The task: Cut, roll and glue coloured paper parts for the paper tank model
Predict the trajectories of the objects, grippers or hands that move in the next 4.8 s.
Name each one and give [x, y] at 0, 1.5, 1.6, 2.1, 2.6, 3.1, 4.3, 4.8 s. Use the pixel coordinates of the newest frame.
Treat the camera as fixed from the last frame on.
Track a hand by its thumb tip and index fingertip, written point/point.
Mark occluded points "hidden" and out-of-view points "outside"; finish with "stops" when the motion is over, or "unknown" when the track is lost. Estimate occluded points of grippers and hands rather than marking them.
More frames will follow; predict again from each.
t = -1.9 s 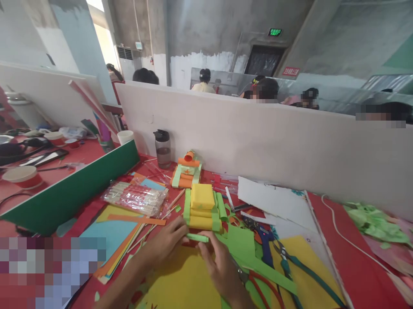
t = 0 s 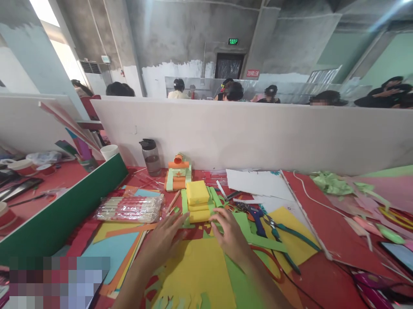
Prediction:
scissors with yellow and red handles: [263, 256] [248, 262] [248, 262] [244, 252] [231, 215] [241, 218] [249, 218] [226, 182]
yellow paper sheet with jagged cut edge: [195, 273] [195, 273] [195, 273] [195, 273] [195, 273] [198, 267] [226, 183] [196, 173]
left hand: [181, 232]/[189, 215] [176, 238]/[179, 238] [176, 235]/[178, 232] [187, 256]/[188, 248] [186, 254]/[187, 246] [184, 255]/[188, 242] [223, 211]/[229, 194] [197, 184]/[197, 188]
right hand: [215, 223]/[211, 223] [261, 270]/[248, 259] [261, 271]/[248, 259] [248, 265]/[232, 233] [234, 210]/[220, 199] [249, 211]/[232, 203] [234, 208]/[231, 206] [209, 180]/[213, 187]

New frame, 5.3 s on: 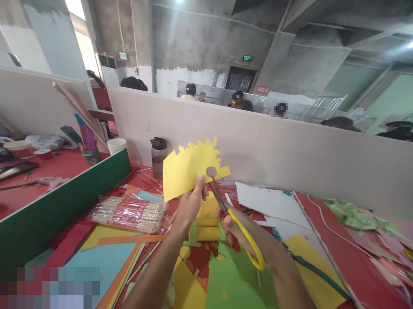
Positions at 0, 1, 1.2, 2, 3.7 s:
scissors with yellow and red handles: [232, 221] [221, 213] [221, 212] [221, 212] [228, 215]
yellow paper sheet with jagged cut edge: [190, 170] [198, 173] [197, 173] [197, 176] [202, 184]
left hand: [203, 176]/[205, 196] [209, 181]/[208, 201] [208, 180]/[208, 200] [207, 184]/[207, 204] [210, 188]/[202, 210]
right hand: [221, 221]/[219, 222] [209, 206]/[214, 219] [208, 205]/[213, 216] [210, 205]/[208, 212] [214, 208]/[219, 217]

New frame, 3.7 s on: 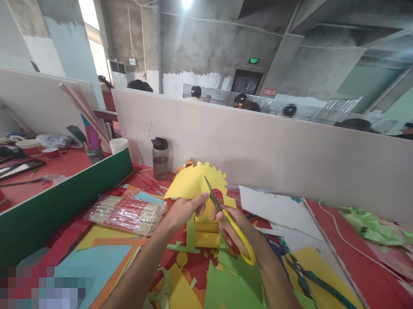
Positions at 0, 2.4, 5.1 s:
yellow paper sheet with jagged cut edge: [199, 186] [208, 185] [216, 186]
left hand: [209, 191]/[199, 214] [209, 189]/[206, 200] [210, 187]/[204, 199]
right hand: [212, 213]/[218, 223] [211, 212]/[217, 222] [212, 212]/[214, 215]

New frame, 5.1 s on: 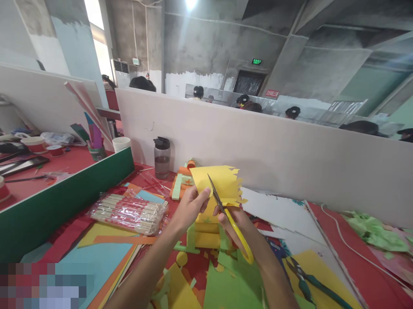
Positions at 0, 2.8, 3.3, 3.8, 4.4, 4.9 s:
yellow paper sheet with jagged cut edge: [218, 186] [221, 183] [219, 188] [222, 185] [233, 186] [232, 184]
left hand: [212, 187]/[205, 200] [211, 185]/[210, 200] [211, 186]/[207, 202] [211, 187]/[204, 203] [213, 190]/[202, 204] [218, 190]/[213, 205]
right hand: [213, 213]/[215, 215] [210, 212]/[208, 210] unknown

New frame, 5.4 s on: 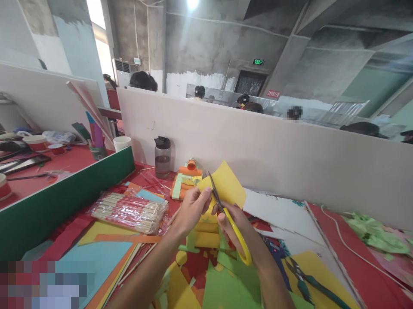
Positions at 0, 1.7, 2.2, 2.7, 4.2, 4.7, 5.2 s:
yellow paper sheet with jagged cut edge: [225, 186] [230, 193] [228, 193] [227, 197] stops
left hand: [212, 186]/[206, 203] [215, 189]/[210, 201] [211, 185]/[209, 203] [210, 186]/[206, 202] [218, 198]/[212, 203] [211, 185]/[207, 201] [210, 185]/[205, 202]

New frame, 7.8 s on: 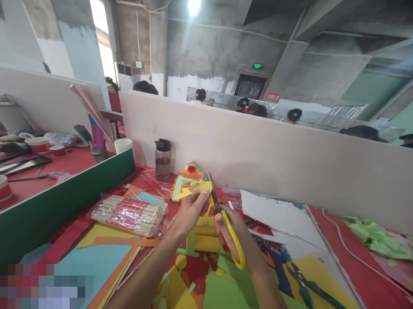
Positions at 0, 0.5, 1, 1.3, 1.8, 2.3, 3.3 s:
left hand: [210, 189]/[205, 205] [210, 190]/[203, 205] [216, 198]/[212, 202] [208, 187]/[205, 202] [210, 188]/[202, 203] [210, 189]/[201, 203] [213, 200]/[210, 202]

